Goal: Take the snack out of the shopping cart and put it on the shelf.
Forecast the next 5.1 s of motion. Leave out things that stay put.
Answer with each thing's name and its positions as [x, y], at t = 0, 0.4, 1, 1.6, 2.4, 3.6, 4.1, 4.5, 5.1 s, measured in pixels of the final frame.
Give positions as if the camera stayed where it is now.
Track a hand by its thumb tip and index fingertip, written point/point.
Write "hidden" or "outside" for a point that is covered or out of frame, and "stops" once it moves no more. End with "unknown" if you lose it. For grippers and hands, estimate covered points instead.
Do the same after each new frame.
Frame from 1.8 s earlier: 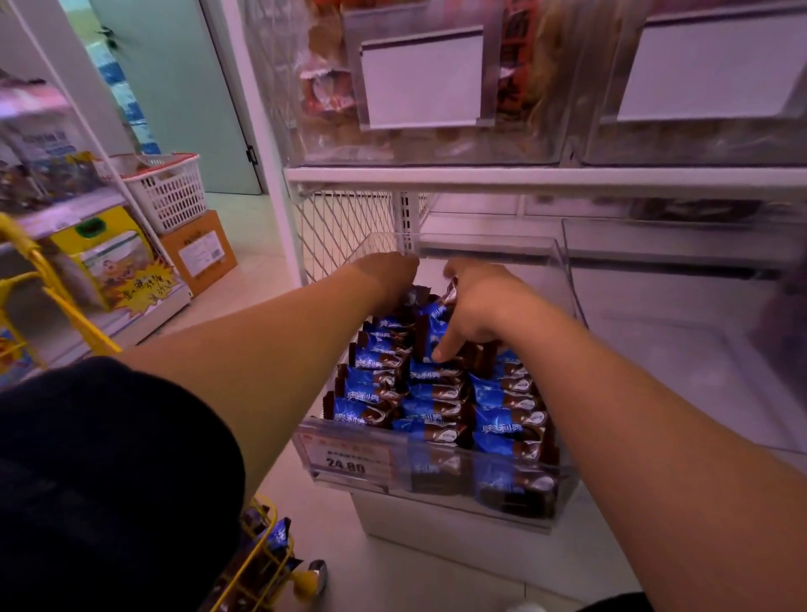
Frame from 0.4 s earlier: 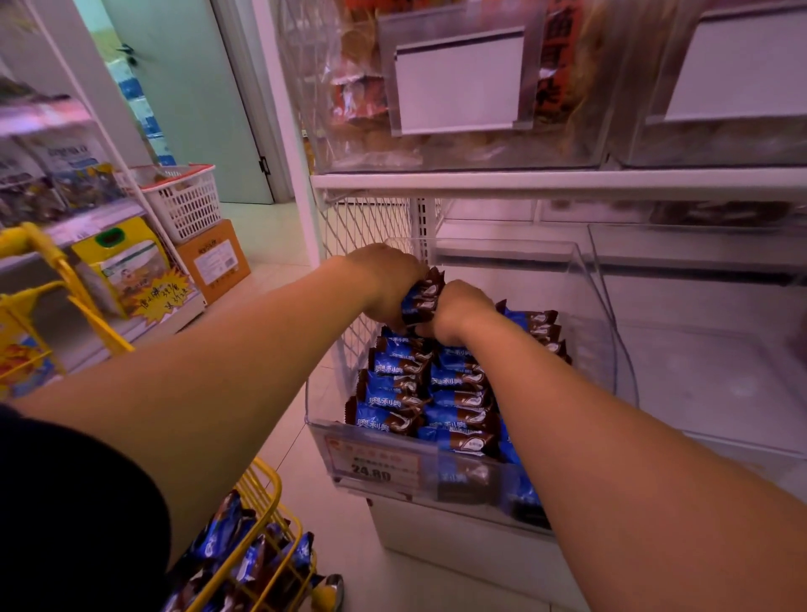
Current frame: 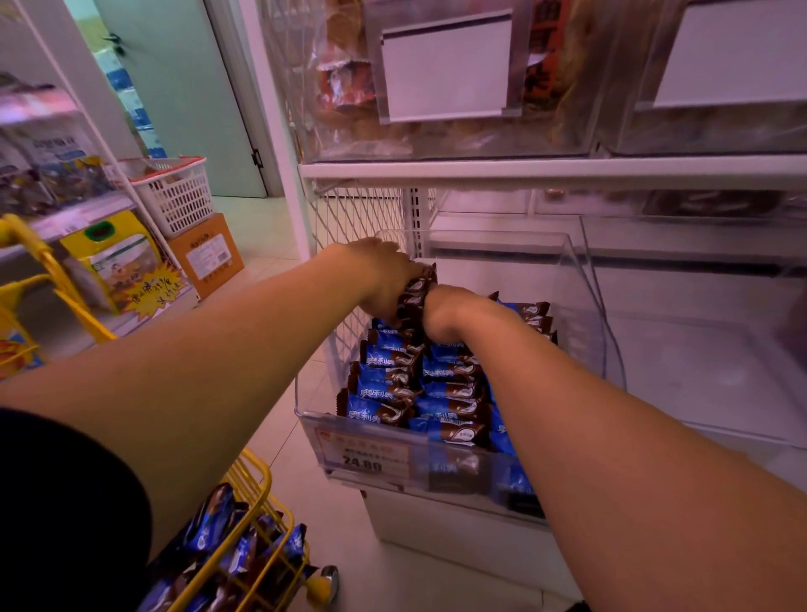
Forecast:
bunch of blue and brown snack packets: [416, 295] [403, 282] hidden hidden hidden hidden hidden hidden hidden
bunch of blue and brown snack packets: hidden hidden hidden [36, 606] [26, 479] [213, 366] [228, 393] [184, 385] [210, 425]
left hand: [404, 324]/[418, 278] [382, 306]/[389, 264] [53, 583]/[77, 477] outside [15, 466]/[18, 451] [176, 384]/[235, 383] [244, 439]/[255, 394] [140, 397]/[228, 371] [184, 397]/[246, 405]
right hand: [434, 324]/[430, 317] [440, 314]/[449, 300] outside/[69, 533] outside/[64, 592] [61, 537]/[39, 485] [241, 342]/[223, 328] [237, 345]/[240, 355] [248, 367]/[188, 328] [239, 447]/[176, 316]

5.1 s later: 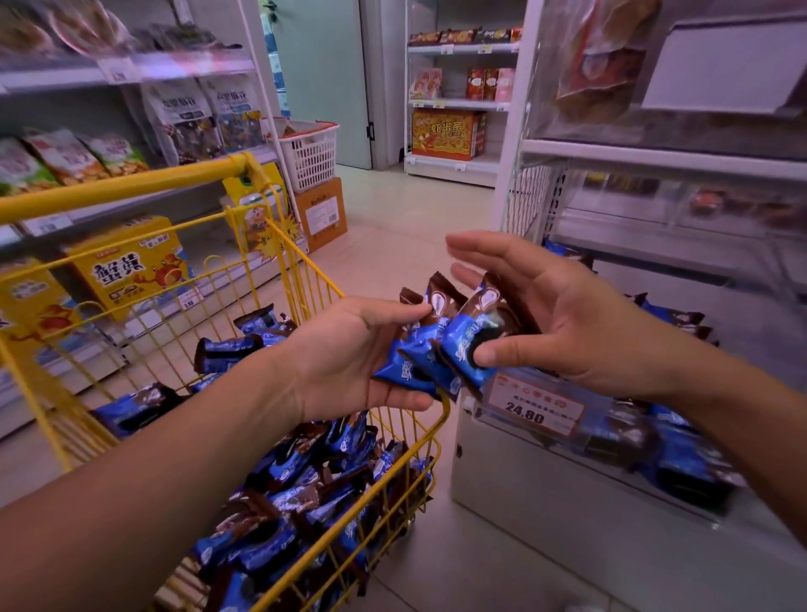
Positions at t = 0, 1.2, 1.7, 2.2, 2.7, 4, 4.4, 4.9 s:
bunch of blue and brown snack packets: [448, 341] [539, 306] [534, 313] hidden hidden hidden hidden hidden
bunch of blue and brown snack packets: hidden hidden hidden hidden hidden [267, 383] [370, 294] [451, 302]
left hand: [432, 314]/[457, 335] [502, 324]/[491, 336] [501, 326]/[491, 341] [347, 245]/[313, 271] [254, 418]/[249, 362] [236, 378]/[236, 381] [325, 257]/[365, 317] [445, 332]/[455, 331]
right hand: [480, 361]/[448, 248] [523, 318]/[553, 279] [523, 322]/[553, 283] [454, 244]/[472, 239] [275, 570]/[263, 486] [300, 414]/[308, 408] [400, 286]/[389, 278] [497, 278]/[488, 271]

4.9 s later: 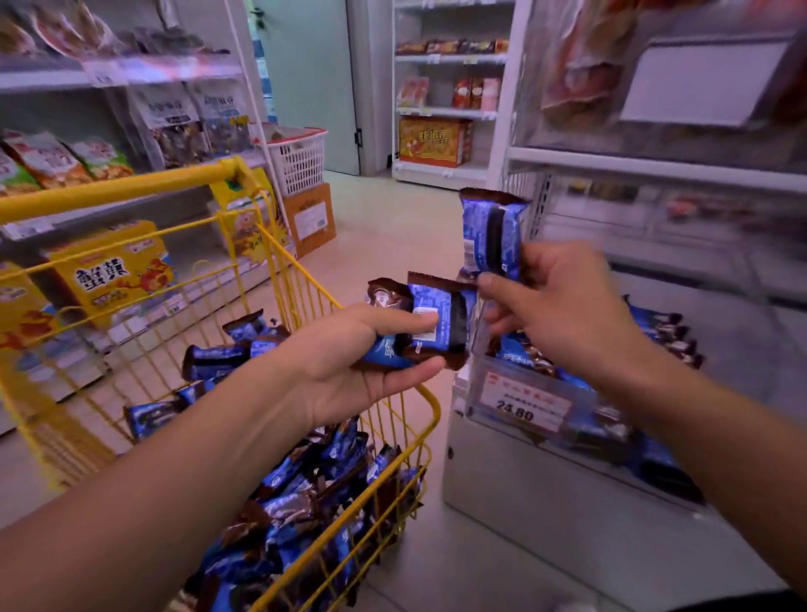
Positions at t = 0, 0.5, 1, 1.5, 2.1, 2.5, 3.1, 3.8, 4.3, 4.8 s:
bunch of blue and brown snack packets: [444, 303] [434, 299] [431, 305] [424, 308] [423, 295] [425, 331] [442, 362] [582, 272] [524, 332] hidden
left hand: [438, 332]/[448, 331] [420, 257]/[469, 297] [424, 308]/[466, 298] [430, 299]/[467, 337] [416, 275]/[448, 282] [400, 310]/[442, 304] [453, 416]/[469, 387] [459, 265]/[443, 267] [485, 329]/[474, 309] [258, 262]/[243, 274]
right hand: [488, 280]/[479, 274] [518, 274]/[495, 245] [511, 278]/[483, 232] [520, 279]/[477, 240] [488, 273]/[481, 266] [472, 339]/[446, 310] [468, 384]/[429, 302] [569, 284]/[569, 263] [508, 360]/[513, 292] [360, 306]/[368, 267]

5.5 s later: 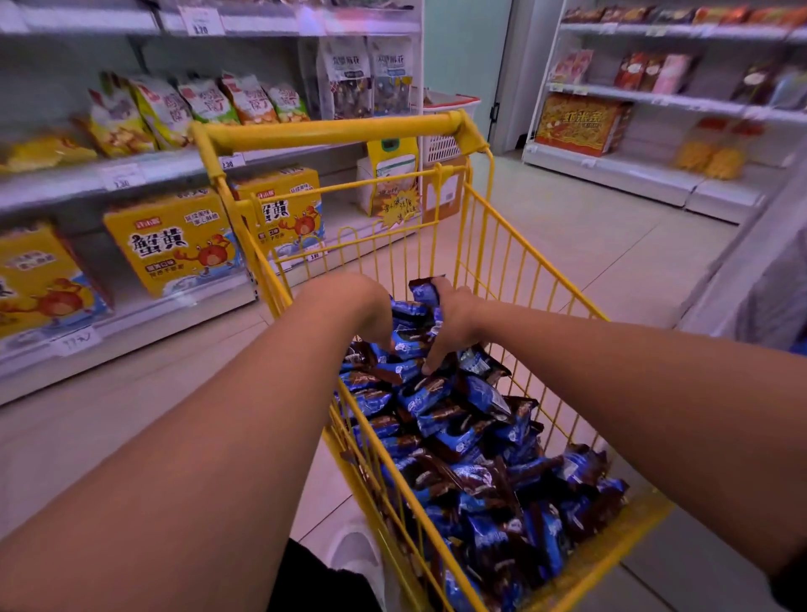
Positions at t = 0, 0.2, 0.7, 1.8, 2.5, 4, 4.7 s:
bunch of blue and brown snack packets: [411, 315] [410, 320] [402, 321] [512, 372] outside outside outside
left hand: [395, 344]/[365, 320] [394, 344]/[366, 319] [378, 334]/[364, 312] [508, 346]/[494, 369] outside/[806, 350] outside outside
right hand: [420, 372]/[434, 276] [420, 371]/[428, 294] [381, 336]/[414, 295] [541, 391]/[506, 325] outside outside outside

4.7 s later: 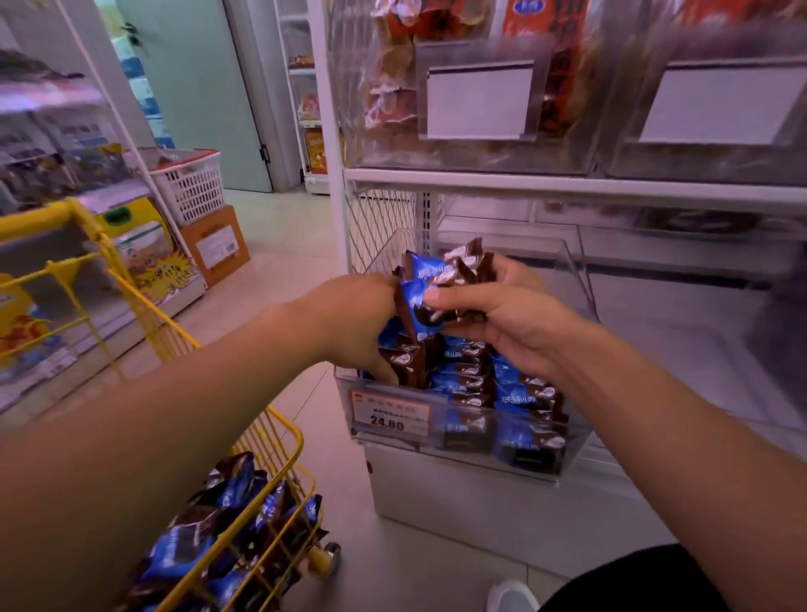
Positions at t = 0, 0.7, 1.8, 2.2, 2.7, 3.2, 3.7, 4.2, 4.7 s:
bunch of blue and brown snack packets: [441, 288] [476, 261] [471, 270] [464, 268] hidden hidden hidden hidden hidden
bunch of blue and brown snack packets: hidden hidden hidden hidden hidden hidden [82, 508] [144, 419] [313, 361]
left hand: [405, 377]/[418, 307] [393, 338]/[411, 302] [441, 317]/[434, 292] [448, 340]/[432, 309] [129, 410]/[120, 410] [66, 488]/[56, 476] [67, 481]/[61, 470] [85, 370]/[129, 438] [280, 345]/[299, 347]
right hand: [426, 305]/[439, 269] [461, 252]/[473, 254] [457, 285]/[486, 279] [477, 290]/[489, 272] [231, 353]/[266, 349] [205, 574]/[97, 492] [159, 562]/[79, 511] [117, 445]/[96, 410] [338, 296]/[331, 306]

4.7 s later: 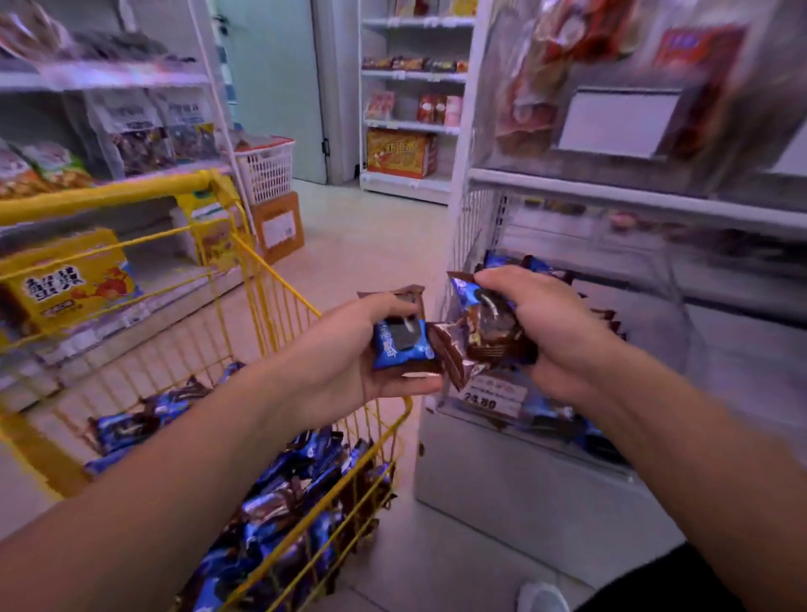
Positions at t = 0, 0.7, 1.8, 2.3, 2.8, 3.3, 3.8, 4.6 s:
bunch of blue and brown snack packets: [441, 331] [461, 338] [452, 318] [449, 340] [554, 284] [555, 284] [550, 288] [552, 300]
left hand: [419, 311]/[430, 317] [476, 325]/[464, 328] [441, 315]/[465, 306] [467, 342]/[467, 332] [551, 244]/[536, 281] [536, 318]/[508, 295] [521, 314]/[533, 253] [521, 280]/[523, 242]
right hand: [468, 277]/[465, 284] [497, 277]/[456, 299] [474, 295]/[492, 285] [473, 367]/[467, 285] [547, 326]/[524, 279] [523, 307]/[544, 296] [547, 300]/[595, 278] [574, 258]/[578, 271]

